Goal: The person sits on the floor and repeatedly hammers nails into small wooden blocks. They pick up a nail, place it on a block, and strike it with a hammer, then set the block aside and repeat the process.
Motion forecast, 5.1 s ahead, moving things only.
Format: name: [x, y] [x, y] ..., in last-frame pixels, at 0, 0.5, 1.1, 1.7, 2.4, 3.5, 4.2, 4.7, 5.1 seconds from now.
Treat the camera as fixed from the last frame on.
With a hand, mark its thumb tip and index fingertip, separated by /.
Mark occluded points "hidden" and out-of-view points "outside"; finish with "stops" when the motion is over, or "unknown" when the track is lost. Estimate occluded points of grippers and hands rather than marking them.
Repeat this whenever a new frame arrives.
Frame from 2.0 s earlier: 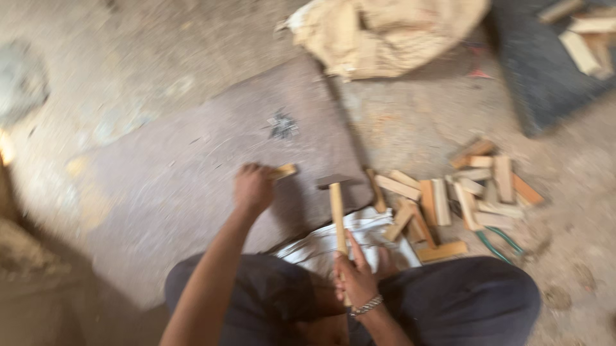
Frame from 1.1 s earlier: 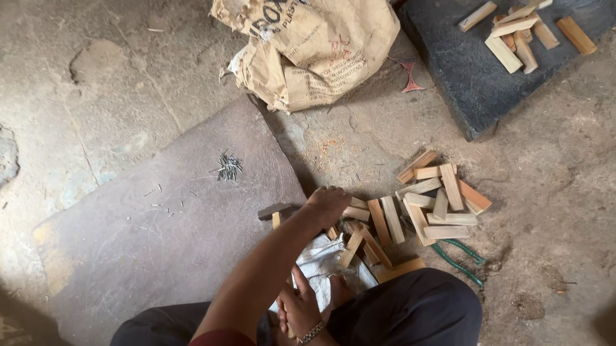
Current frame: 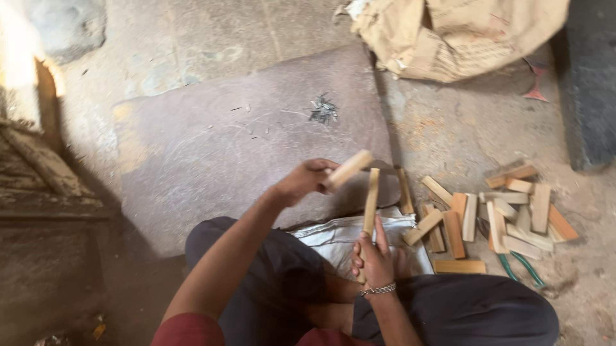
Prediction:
wooden-handled hammer: [371, 205] [370, 199] [373, 194] [361, 195] [362, 200] [350, 180] [350, 177] [352, 168] [354, 194]
pale wooden block: [347, 170] [313, 162] [317, 163] [317, 163] [305, 161] stops
left hand: [330, 175]/[341, 171] [314, 167]/[310, 155] [307, 108]/[306, 106] [313, 166]/[315, 164] [319, 157]/[322, 147] [323, 159]/[319, 134] [326, 161]/[312, 128] [315, 167]/[309, 127] [317, 158]/[322, 140]
right hand: [364, 234]/[375, 215] [362, 231]/[375, 213] [363, 229]/[377, 211] [354, 232]/[368, 209] [358, 240]/[371, 216] [354, 232]/[367, 207] [353, 228]/[363, 207] [346, 219]/[357, 196] [353, 240]/[365, 212]

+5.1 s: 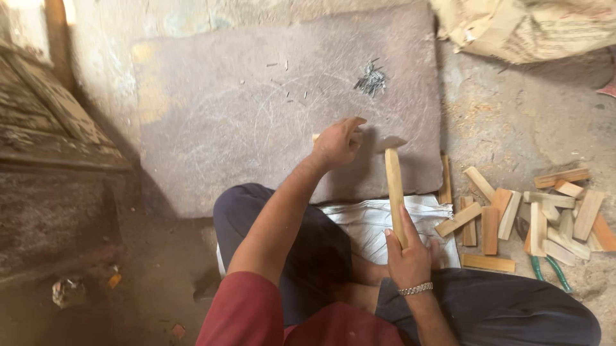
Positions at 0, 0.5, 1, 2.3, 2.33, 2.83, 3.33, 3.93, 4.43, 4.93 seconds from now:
wooden-handled hammer: [395, 185] [405, 189] [407, 184] [400, 185] [400, 184] [401, 182] [404, 167] [393, 168] [403, 190] [391, 223]
pale wooden block: [337, 138] [347, 141] [350, 143] [341, 139] [342, 140] [341, 139] [341, 137] [347, 140] [345, 133] [586, 78]
left hand: [356, 137]/[365, 118] [347, 145]/[335, 128] [351, 90]/[344, 92] [359, 137]/[366, 133] [359, 136]/[366, 132] [362, 133]/[367, 130] [366, 140]/[362, 112] [359, 141]/[358, 108] [340, 135]/[344, 124] [552, 94]/[537, 92]
right hand: [387, 232]/[403, 206] [389, 234]/[409, 210] [392, 227]/[412, 204] [388, 227]/[405, 203] [388, 227]/[405, 203] [390, 224]/[408, 201] [393, 219]/[411, 197] [391, 219]/[404, 195] [388, 232]/[404, 210] [387, 229]/[395, 209]

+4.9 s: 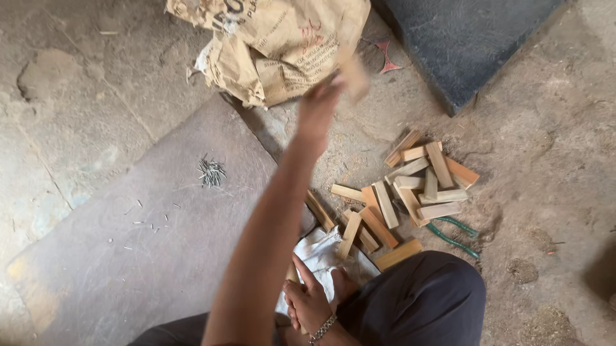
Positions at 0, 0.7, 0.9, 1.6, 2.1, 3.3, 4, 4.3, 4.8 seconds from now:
wooden-handled hammer: [292, 274] [285, 253] [287, 267] [287, 248] [287, 241] [286, 248] [280, 271] [274, 261] [272, 258]
brown wooden block: [321, 211] [300, 219] [289, 224] [217, 240] [206, 235] [206, 235] [196, 232] [189, 230] [185, 229]
left hand: [335, 103]/[331, 105] [331, 210]/[335, 204] [293, 245]/[291, 240] [235, 238]/[227, 232] [222, 179]/[211, 184] [222, 215]/[225, 213] [233, 240]/[227, 218] [210, 231]/[208, 216] [202, 218]/[202, 211]
right hand: [285, 285]/[293, 258] [284, 281]/[291, 253] [285, 284]/[293, 257] [290, 288]/[300, 256] [290, 288]/[302, 256] [292, 289]/[301, 255] [251, 226]/[241, 210] [242, 218]/[236, 208] [242, 221]/[235, 209]

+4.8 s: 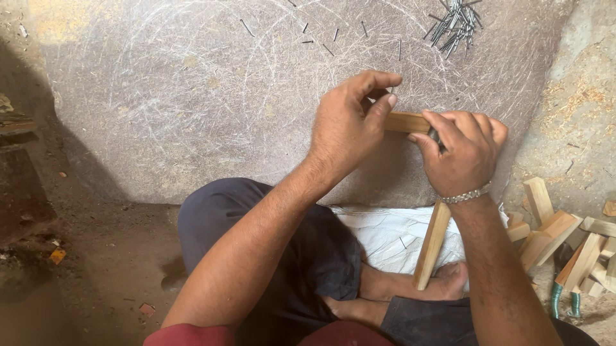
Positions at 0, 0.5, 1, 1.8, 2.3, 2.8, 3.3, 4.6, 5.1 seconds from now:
wooden-handled hammer: [438, 226] [449, 200] [454, 207] [454, 191] [472, 192] [451, 207] [457, 205] stops
brown wooden block: [401, 122] [388, 134] [400, 134] [388, 130] [387, 125] [398, 137] [408, 150] [411, 126] [395, 113]
left hand: [391, 100]/[394, 86] [423, 121]/[429, 114] [427, 120]/[431, 115] [418, 124]/[432, 78] [397, 119]/[420, 68] [402, 118]/[413, 91] [389, 147]/[394, 118] [419, 110]/[422, 100] [418, 106]/[417, 98]
right hand: [412, 135]/[425, 116] [421, 243]/[465, 219] [441, 261]/[425, 236] [432, 249]/[468, 221] [440, 251]/[473, 230] [422, 252]/[452, 225] [426, 255]/[453, 223] [430, 254]/[446, 217] [435, 255]/[448, 218]

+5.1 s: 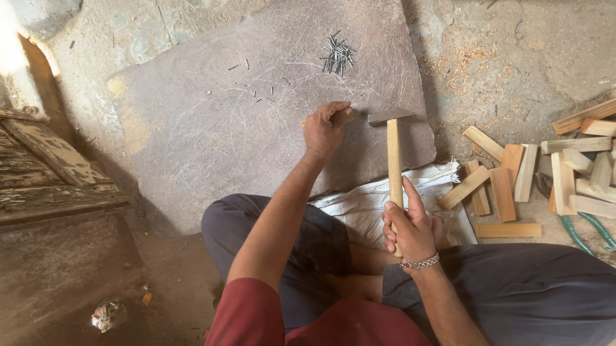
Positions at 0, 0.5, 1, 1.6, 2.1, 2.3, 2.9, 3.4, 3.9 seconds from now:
wooden-handled hammer: [395, 165] [386, 142] [408, 131] [384, 171] [393, 152] [397, 145] [387, 128] [400, 167] [398, 167]
brown wooden block: [329, 118] [328, 118] [331, 120] [318, 117] outside outside hidden hidden hidden
grooved orange-brown wooden block: [583, 116] [583, 116] [583, 116] [583, 116] [583, 116] [600, 103] [559, 78] [337, 128] [337, 129]
left hand: [348, 110]/[348, 106] [353, 118]/[340, 91] [345, 116]/[325, 82] [315, 125]/[316, 112] outside [575, 90]/[563, 82] [531, 86]/[528, 96] [316, 126]/[321, 137] [317, 82]/[312, 85]
right hand: [388, 207]/[400, 179] [380, 200]/[397, 170] [388, 195]/[407, 170] [373, 215]/[389, 190] [395, 205]/[404, 181] [394, 202]/[400, 178] [379, 202]/[384, 178] [388, 205]/[402, 181] [384, 204]/[403, 180]

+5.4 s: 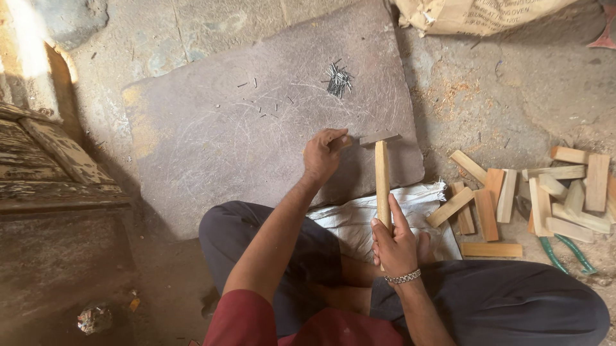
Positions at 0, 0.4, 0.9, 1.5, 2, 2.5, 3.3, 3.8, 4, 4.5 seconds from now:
wooden-handled hammer: [383, 183] [382, 183] [369, 167] [378, 165] [383, 186] [395, 177] [391, 180] [383, 178] stops
left hand: [340, 139]/[345, 133] [342, 138]/[346, 133] [348, 143]/[329, 112] [340, 149]/[324, 115] [327, 135]/[317, 125] [341, 144]/[334, 131] [324, 99]/[323, 98] [341, 149]/[344, 146] [347, 141]/[350, 138] [350, 136]/[352, 133]
right hand: [372, 223]/[388, 197] [371, 223]/[389, 197] [366, 219]/[380, 192] [366, 216]/[380, 194] [377, 231]/[394, 202] [381, 221]/[401, 194] [380, 224]/[396, 198] stops

